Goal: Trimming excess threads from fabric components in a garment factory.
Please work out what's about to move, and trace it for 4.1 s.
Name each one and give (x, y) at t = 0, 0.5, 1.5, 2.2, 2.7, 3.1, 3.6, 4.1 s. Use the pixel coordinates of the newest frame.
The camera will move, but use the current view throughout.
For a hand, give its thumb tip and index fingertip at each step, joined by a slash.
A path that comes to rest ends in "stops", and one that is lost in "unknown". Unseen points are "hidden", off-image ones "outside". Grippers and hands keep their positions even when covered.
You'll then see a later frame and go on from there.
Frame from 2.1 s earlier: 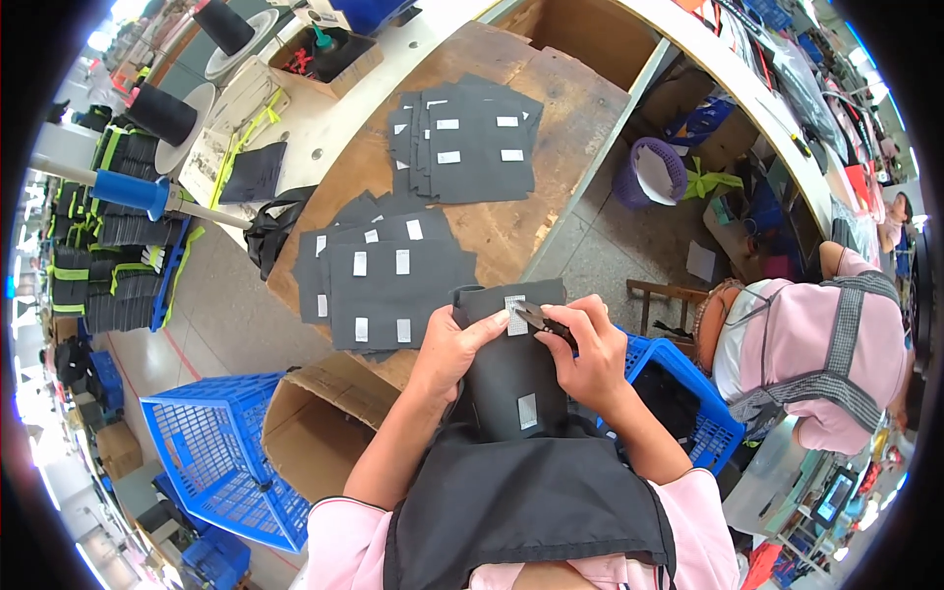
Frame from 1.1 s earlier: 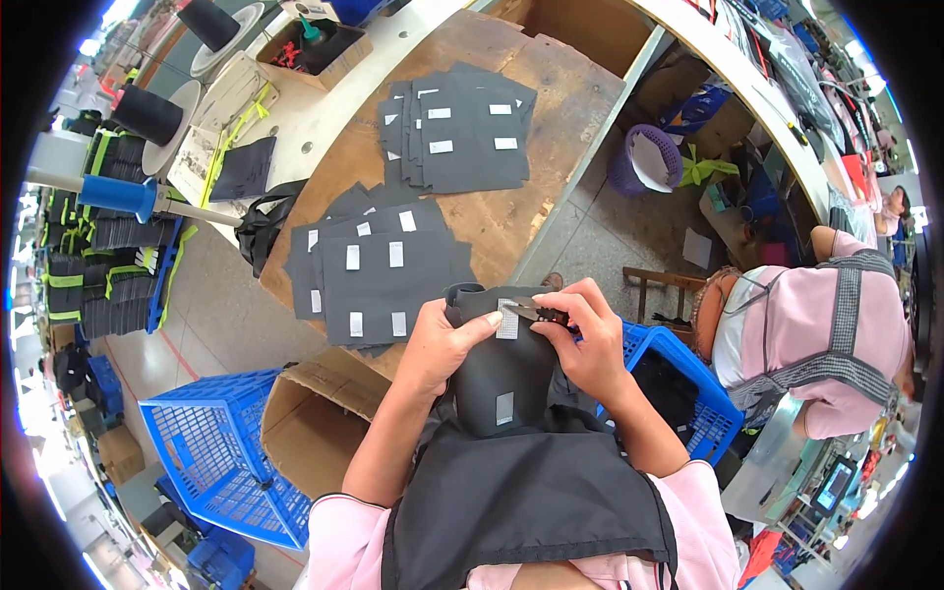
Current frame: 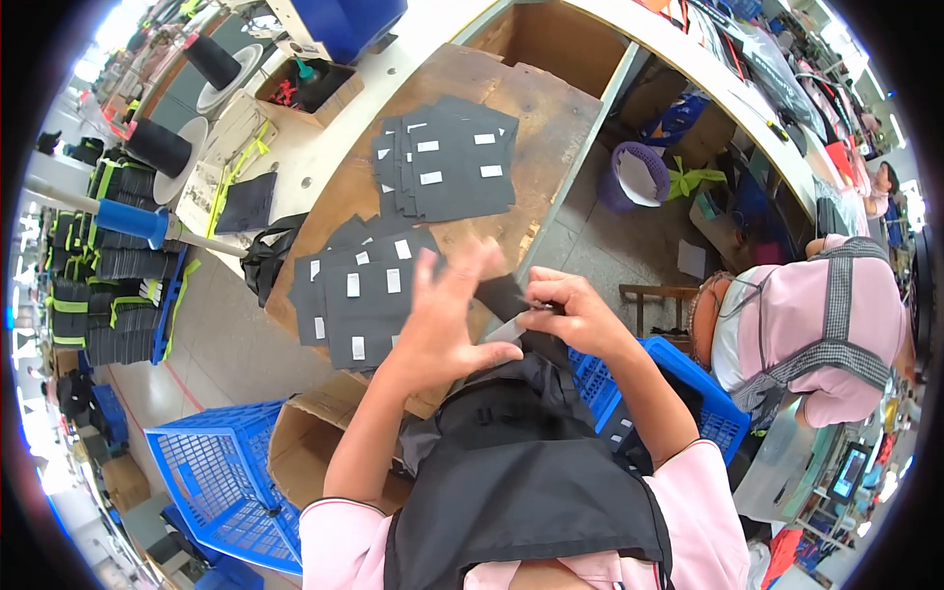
thread snips with orange ribbon: (543, 307) (525, 323) (538, 312) (521, 318) (522, 320) (534, 327) (530, 327) (539, 330)
dark gray fabric panel with white patches: (504, 313) (482, 358) (486, 360) (481, 363) (487, 371) stops
left hand: (516, 337)/(482, 249) (506, 333)/(495, 303) (494, 336)/(496, 323) (497, 330)/(485, 311) (514, 352)/(503, 325) (513, 342)/(499, 319) stops
right hand: (523, 323)/(530, 313) (519, 338)/(524, 308) (529, 336)/(528, 309) (523, 329)/(524, 301) (539, 330)/(525, 307) (541, 338)/(539, 313) (539, 340)/(537, 314) (538, 346)/(536, 323)

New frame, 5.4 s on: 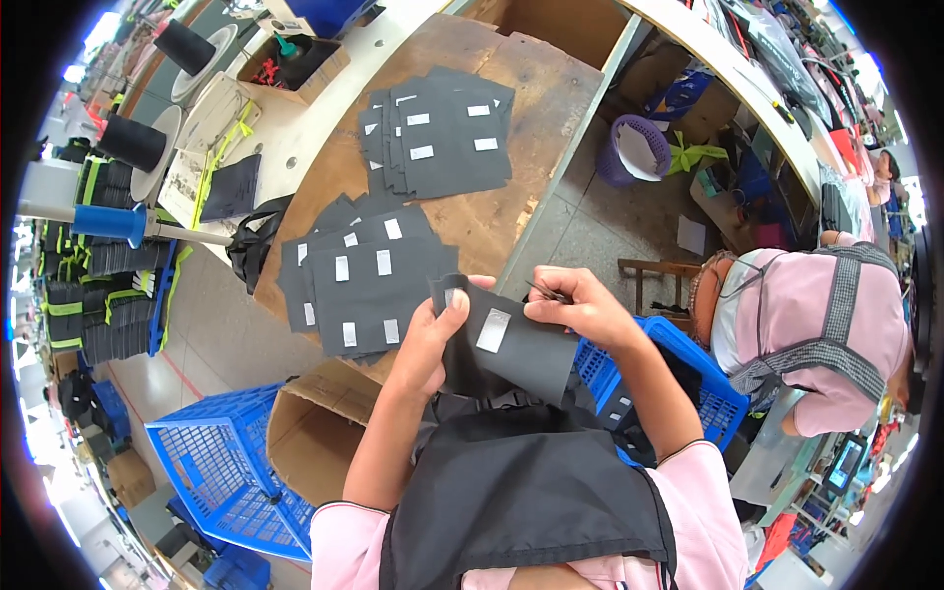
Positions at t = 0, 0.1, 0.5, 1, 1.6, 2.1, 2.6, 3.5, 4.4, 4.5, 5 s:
thread snips with orange ribbon: (550, 294) (557, 293) (534, 318) (527, 320) (554, 317) (527, 324) (541, 330) (480, 193) (505, 203) (529, 210) (549, 222)
dark gray fabric panel with white patches: (509, 347) (513, 346) (499, 337) (509, 345) (498, 317) (505, 337) (499, 334) (378, 279) stops
dark gray fabric panel with white patches: (451, 134) (451, 134) (451, 134) (451, 134) (451, 134) (451, 134) (451, 134) (446, 131) (454, 237) (475, 238) (521, 235)
left hand: (473, 297)/(482, 289) (485, 303)/(488, 297) (488, 305)/(475, 295) (488, 321)/(486, 292) (477, 307)/(460, 276) (488, 318)/(480, 281) (482, 314)/(469, 279) (392, 291)/(351, 264) (472, 229)/(473, 225) (481, 226)/(479, 223) (503, 216)/(482, 210)
right hand: (528, 314)/(547, 317) (527, 314)/(542, 313) (536, 329)/(540, 301) (549, 330)/(539, 309) (562, 334)/(565, 308) (540, 336)/(537, 315) (542, 341)/(546, 321) (495, 193)/(485, 175) (504, 205)/(494, 183) (509, 229)/(507, 214) (556, 237)/(556, 204)

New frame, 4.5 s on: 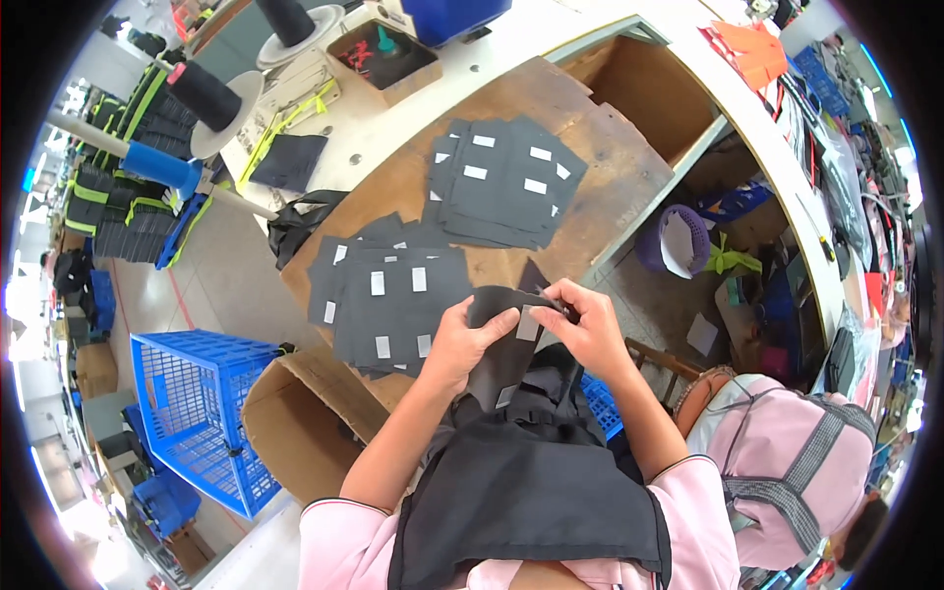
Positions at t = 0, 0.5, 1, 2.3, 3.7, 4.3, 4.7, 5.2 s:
thread snips with orange ribbon: (562, 307) (576, 328) (575, 344) (596, 351) (574, 358) (584, 362) (576, 358) (587, 342)
dark gray fabric panel with white patches: (509, 339) (553, 356) (559, 379) (549, 400) (549, 392) (550, 391) (549, 391) (539, 327)
left hand: (515, 309)/(514, 301) (538, 311)/(521, 297) (543, 329)/(526, 299) (534, 355)/(529, 340) (530, 355)/(529, 342) (530, 352)/(529, 340) (531, 354)/(529, 339) (484, 309)/(470, 283)
right hand: (538, 318)/(542, 303) (577, 341)/(588, 316) (580, 356)/(588, 337) (580, 355)/(594, 335) (573, 366)/(580, 347) (580, 370)/(591, 352) (574, 362)/(583, 346) (565, 344)/(558, 339)

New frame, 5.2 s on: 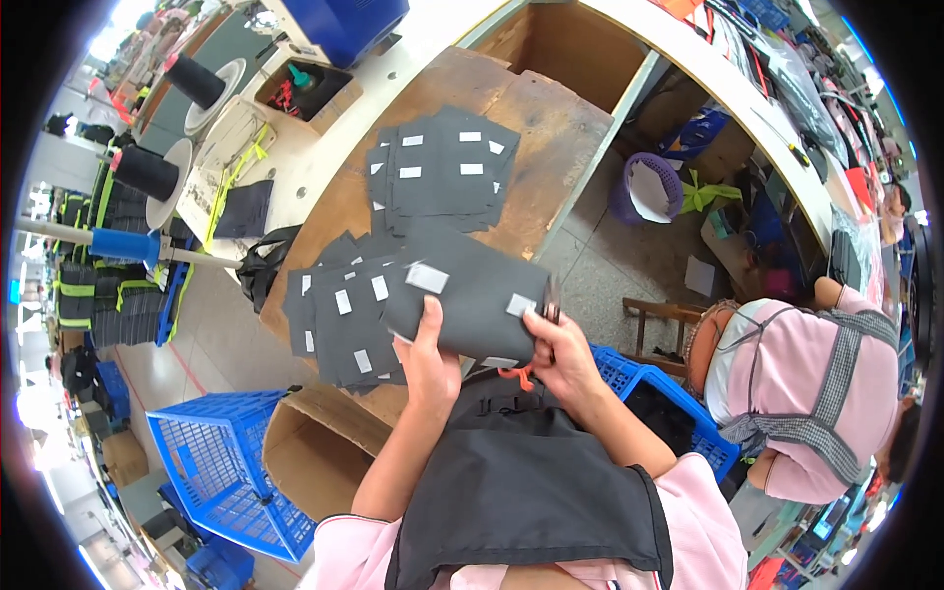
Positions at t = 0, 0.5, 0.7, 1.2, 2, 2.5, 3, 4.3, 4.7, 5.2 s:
thread snips with orange ribbon: (550, 307) (518, 296) (545, 331) (511, 328) (526, 321) (517, 328) (515, 329) (515, 323) (509, 321) (515, 253)
dark gray fabric panel with white patches: (472, 299) (486, 375) (457, 372) (457, 370) (468, 358) (463, 351) (451, 345) (443, 340) (442, 347) (373, 332)
left hand: (430, 298)/(416, 277) (504, 354)/(492, 310) (498, 339)/(487, 309) (498, 347)/(486, 317) (477, 322)/(480, 318) (476, 325)/(473, 319) (474, 328)/(468, 313) (471, 325)/(458, 297) (477, 334)/(465, 302) (386, 321)/(356, 292)
right hand: (527, 315)/(521, 312) (513, 307)/(515, 281) (528, 338)/(532, 303) (515, 333)/(514, 313) (506, 336)/(520, 323) (523, 340)/(523, 313) (525, 342)/(522, 320) (521, 335)/(522, 311) (520, 334)/(515, 312) (509, 269)/(510, 247)

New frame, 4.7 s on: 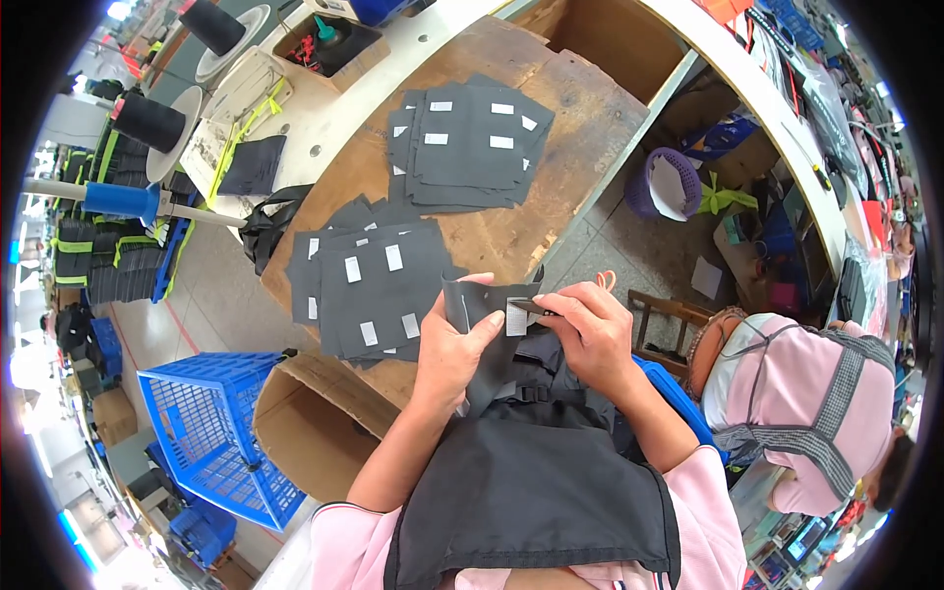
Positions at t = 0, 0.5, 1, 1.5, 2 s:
thread snips with orange ribbon: (537, 307) (546, 234) (495, 186) (513, 286) (521, 265)
dark gray fabric panel with white patches: (494, 339) (401, 310) (334, 295) stops
dark gray fabric panel with white patches: (470, 128) (470, 128) (470, 132) (489, 232) (466, 322)
left hand: (501, 316)/(491, 281) (401, 293)/(370, 259) (409, 253)/(396, 234) (462, 223)/(459, 215) (445, 274)/(440, 262)
right hand: (547, 321)/(546, 298) (537, 250)/(541, 228) (506, 190)/(496, 175) (500, 295)/(497, 273) (501, 280)/(509, 252)

